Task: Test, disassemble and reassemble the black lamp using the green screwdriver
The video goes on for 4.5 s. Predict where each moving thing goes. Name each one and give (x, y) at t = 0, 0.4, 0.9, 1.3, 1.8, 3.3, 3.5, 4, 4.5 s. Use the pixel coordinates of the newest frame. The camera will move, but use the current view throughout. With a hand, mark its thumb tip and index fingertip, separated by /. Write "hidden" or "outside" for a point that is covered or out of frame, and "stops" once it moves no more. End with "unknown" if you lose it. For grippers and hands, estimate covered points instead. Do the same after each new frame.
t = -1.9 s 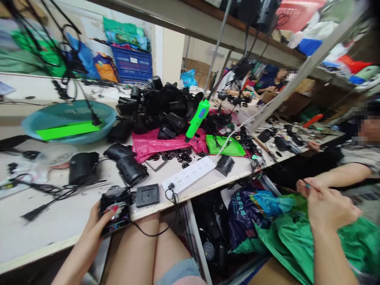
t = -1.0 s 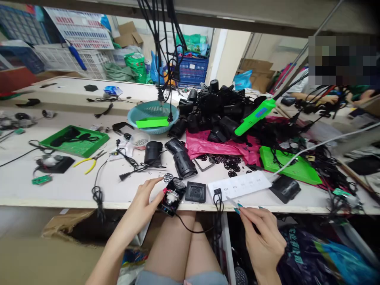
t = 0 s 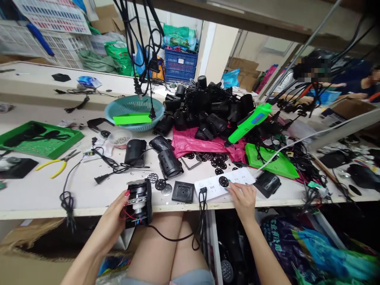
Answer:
black lamp with power cord: (143, 227) (129, 256) (139, 262) (145, 255) (152, 259) (156, 261) stops
clear faceted round lens: hidden (119, 232) (126, 253) (130, 250) (135, 256) (138, 257) stops
right hand: (232, 189)/(229, 183) (206, 199)/(199, 192) (203, 185)/(205, 186) stops

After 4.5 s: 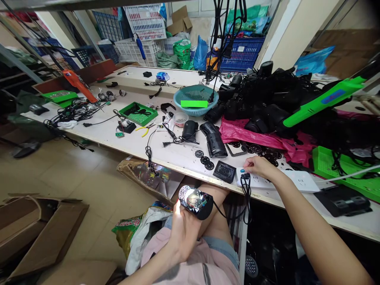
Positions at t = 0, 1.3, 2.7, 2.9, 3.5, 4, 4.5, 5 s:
black lamp with power cord: (197, 203) (196, 202) (194, 193) (201, 186) (207, 185) (211, 185) (213, 185) (216, 188)
clear faceted round lens: (186, 195) (184, 195) (189, 176) (199, 168) (206, 169) (211, 171) (214, 173) (221, 169)
left hand: (184, 198)/(192, 189) (182, 198)/(190, 189) (184, 182)/(190, 178) (191, 173)/(196, 169) unknown
right hand: (240, 169)/(245, 170) (240, 168)/(245, 170) (252, 165)/(247, 165) (246, 174)/(238, 169) (226, 175)/(222, 170) (218, 175)/(213, 172) (222, 179)/(216, 175) (228, 184)/(214, 169)

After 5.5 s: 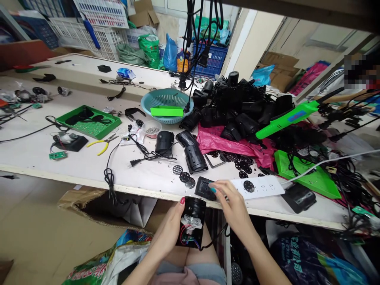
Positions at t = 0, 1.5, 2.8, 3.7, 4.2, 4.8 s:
black lamp with power cord: (192, 222) (184, 214) (193, 210) (194, 209) (190, 200) (194, 202)
green electric screwdriver: (287, 120) hidden (278, 172) (261, 169) (294, 154) (279, 115)
black perforated pattern disc: hidden hidden (194, 215) (195, 214) (196, 209) (196, 202)
left hand: (182, 202)/(187, 197) (178, 200)/(184, 199) (201, 222)/(194, 192) (200, 222)/(194, 193) (198, 210)/(189, 186) (198, 214)/(193, 188)

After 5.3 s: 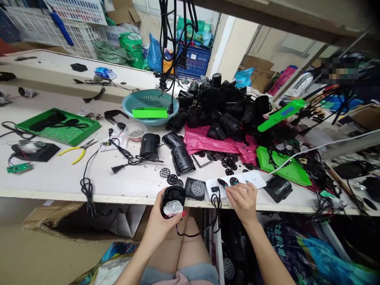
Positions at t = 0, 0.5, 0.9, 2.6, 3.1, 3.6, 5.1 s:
black lamp with power cord: (173, 203) (177, 203) (178, 204) (179, 226) (185, 228) (185, 236) (190, 238)
black perforated pattern disc: (234, 181) (234, 181) (236, 188) hidden (193, 233) (189, 240) (193, 243)
left hand: (181, 209)/(171, 190) (185, 210)/(174, 190) (186, 211)/(175, 192) (189, 242)/(178, 204) (190, 246)/(183, 204) (192, 258)/(183, 223) (175, 250)/(188, 257)
right hand: (228, 189)/(225, 188) (235, 195)/(238, 180) (241, 197)/(237, 193) unknown

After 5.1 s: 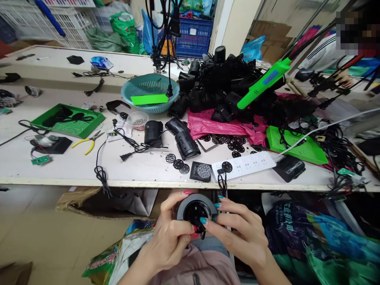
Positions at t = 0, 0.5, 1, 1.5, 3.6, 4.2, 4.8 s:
black lamp with power cord: (195, 214) (196, 211) (198, 209) (191, 207) (171, 177) (162, 169) (162, 169)
green electric screwdriver: (264, 84) (264, 84) (289, 108) (275, 126) hidden hidden hidden
black perforated pattern disc: (197, 217) (196, 214) (198, 212) (192, 211) hidden hidden (198, 204)
left hand: (182, 224)/(193, 229) (182, 220)/(192, 225) (183, 218)/(193, 223) (179, 219)/(187, 222) (169, 173)/(170, 175) (185, 178)/(187, 181) (200, 191)/(203, 195)
right hand: (215, 220)/(205, 224) (293, 146)/(300, 133) (279, 113)/(286, 112) (299, 131)/(256, 125) unknown

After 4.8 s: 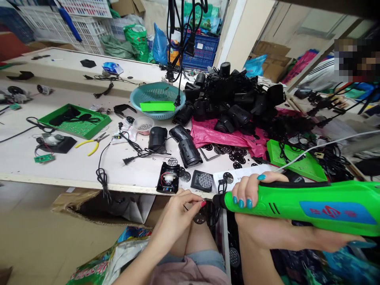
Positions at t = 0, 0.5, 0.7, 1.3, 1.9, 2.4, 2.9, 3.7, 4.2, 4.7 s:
black lamp with power cord: (169, 178) (169, 178) (169, 178) (169, 178) (170, 178) (181, 183) (199, 186) (207, 192) (208, 192) (214, 205)
green electric screwdriver: (306, 204) (299, 197) (300, 196) (246, 181) (266, 184) (266, 182) (265, 190) (271, 208) (370, 206) hidden
black perforated pattern disc: (200, 215) (200, 212) (194, 206) (203, 183) (208, 182) (205, 179) (205, 187) (207, 188) (209, 194) (212, 212)
left hand: (203, 201)/(205, 206) (202, 203)/(206, 202) (194, 195)/(196, 196) (200, 173)/(199, 179) (174, 175)/(166, 163) (186, 185)/(184, 164) (196, 192)/(203, 180) (199, 197)/(204, 195) (196, 206)/(202, 210) (202, 219)/(210, 224)
right hand: (311, 211)/(265, 184) (369, 236)/(264, 178) (348, 223)/(264, 175) (212, 181)/(224, 173) (225, 183)/(239, 174) (220, 180)/(235, 169) (219, 187)/(231, 176) (218, 198)/(232, 187) (338, 200)/(307, 175) unknown

